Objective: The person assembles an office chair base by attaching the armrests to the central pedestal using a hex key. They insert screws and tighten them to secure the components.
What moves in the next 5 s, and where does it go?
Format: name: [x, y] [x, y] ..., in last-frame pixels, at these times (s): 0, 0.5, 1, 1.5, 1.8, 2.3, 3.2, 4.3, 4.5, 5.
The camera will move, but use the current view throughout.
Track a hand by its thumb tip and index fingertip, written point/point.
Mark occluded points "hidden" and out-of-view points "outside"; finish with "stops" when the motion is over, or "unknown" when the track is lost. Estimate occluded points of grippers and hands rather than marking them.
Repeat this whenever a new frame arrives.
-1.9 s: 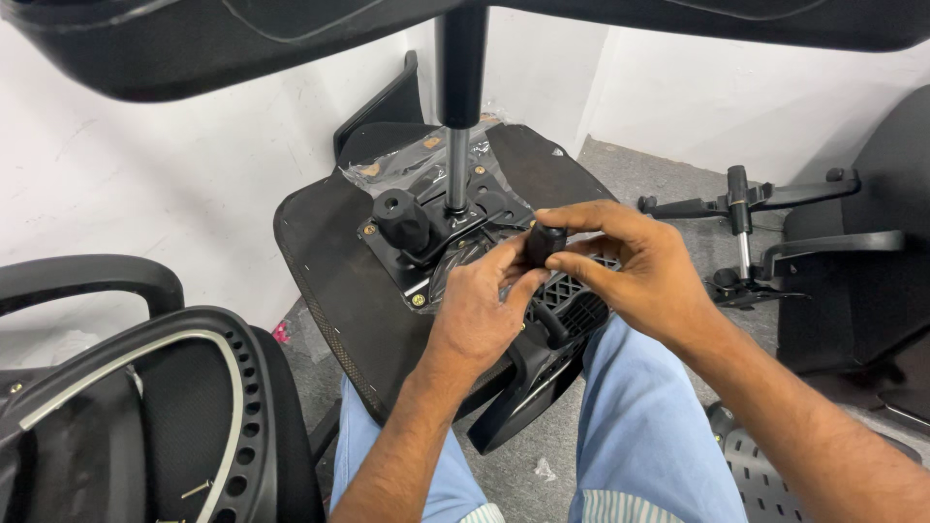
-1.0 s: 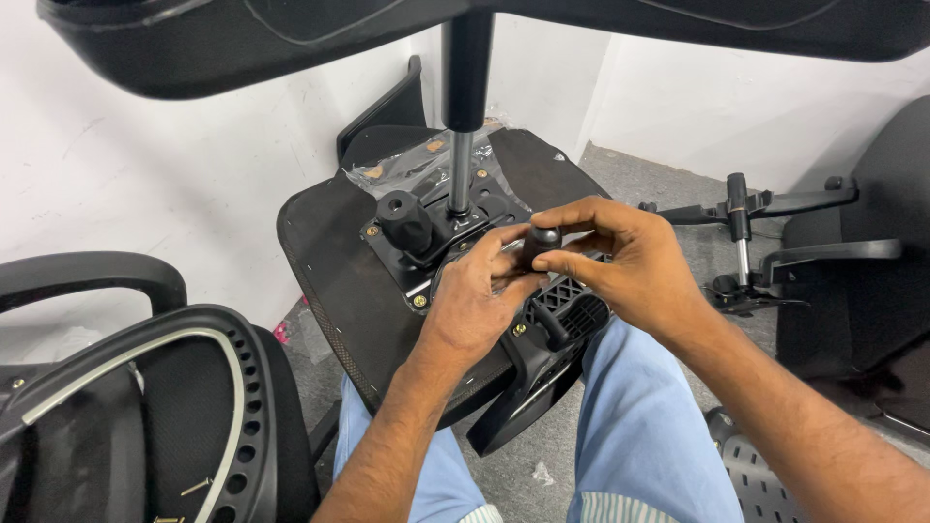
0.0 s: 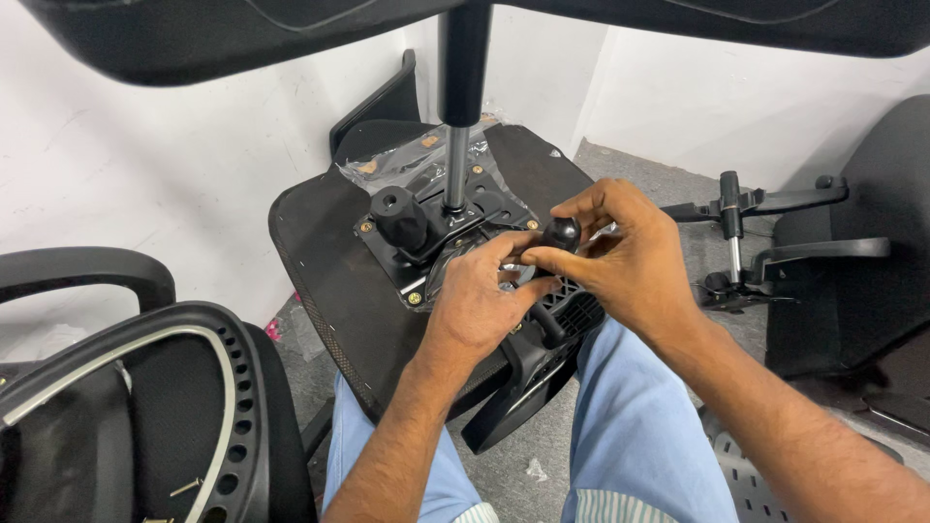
left hand: [557, 283]/[538, 241] [545, 278]/[537, 250] [552, 272]/[533, 243] [554, 268]/[532, 246] [552, 269]/[531, 248] [550, 267]/[529, 243] [552, 283]/[531, 259] [548, 269]/[510, 196] [567, 283]/[537, 223] [553, 268]/[529, 201]
right hand: [535, 256]/[562, 219] [551, 265]/[538, 220] [532, 261]/[557, 225] [546, 260]/[528, 218] [544, 258]/[526, 217] [547, 257]/[526, 214] [543, 257]/[542, 217] [552, 258]/[541, 216] [536, 262]/[553, 226] [555, 261]/[540, 214]

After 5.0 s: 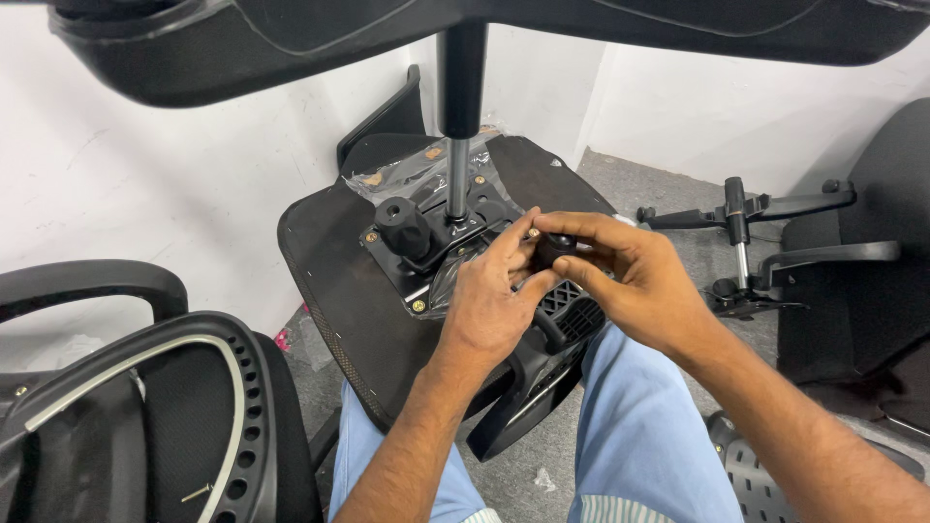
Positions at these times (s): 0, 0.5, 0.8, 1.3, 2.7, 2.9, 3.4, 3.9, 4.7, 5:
left hand: [557, 274]/[533, 209] [564, 275]/[541, 238] [561, 271]/[532, 217] [565, 279]/[556, 233] [562, 282]/[523, 251] [561, 281]/[521, 253] [559, 275]/[519, 259] [560, 279]/[530, 250] [558, 280]/[542, 253] [562, 280]/[545, 256]
right hand: [559, 267]/[543, 222] [531, 266]/[558, 238] [569, 264]/[543, 219] [549, 265]/[569, 230] [569, 261]/[529, 233] [565, 263]/[528, 234] [544, 268]/[522, 233] [531, 268]/[554, 232] [544, 263]/[549, 225] [535, 267]/[549, 222]

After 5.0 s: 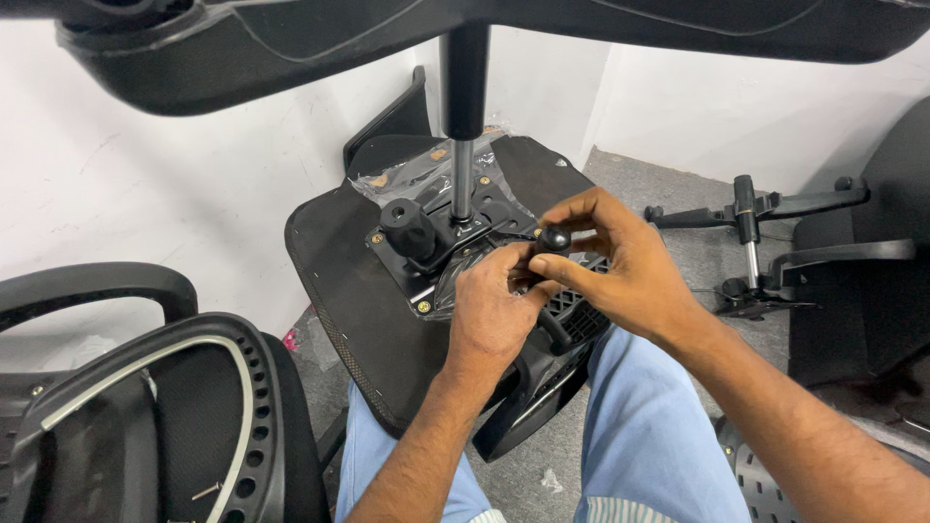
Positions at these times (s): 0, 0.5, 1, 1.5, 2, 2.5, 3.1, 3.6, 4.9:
left hand: [565, 280]/[547, 256] [562, 292]/[547, 269] [556, 292]/[546, 275] [556, 288]/[547, 267] [554, 298]/[543, 272] [554, 295]/[544, 276] [554, 300]/[541, 283] [553, 306]/[540, 282] [549, 299]/[541, 282]
right hand: [537, 267]/[550, 222] [535, 272]/[559, 233] [549, 274]/[529, 231] [538, 270]/[529, 223] [541, 271]/[556, 233] [563, 268]/[531, 221] [532, 276]/[543, 227] [551, 279]/[553, 238] [556, 273]/[534, 222]

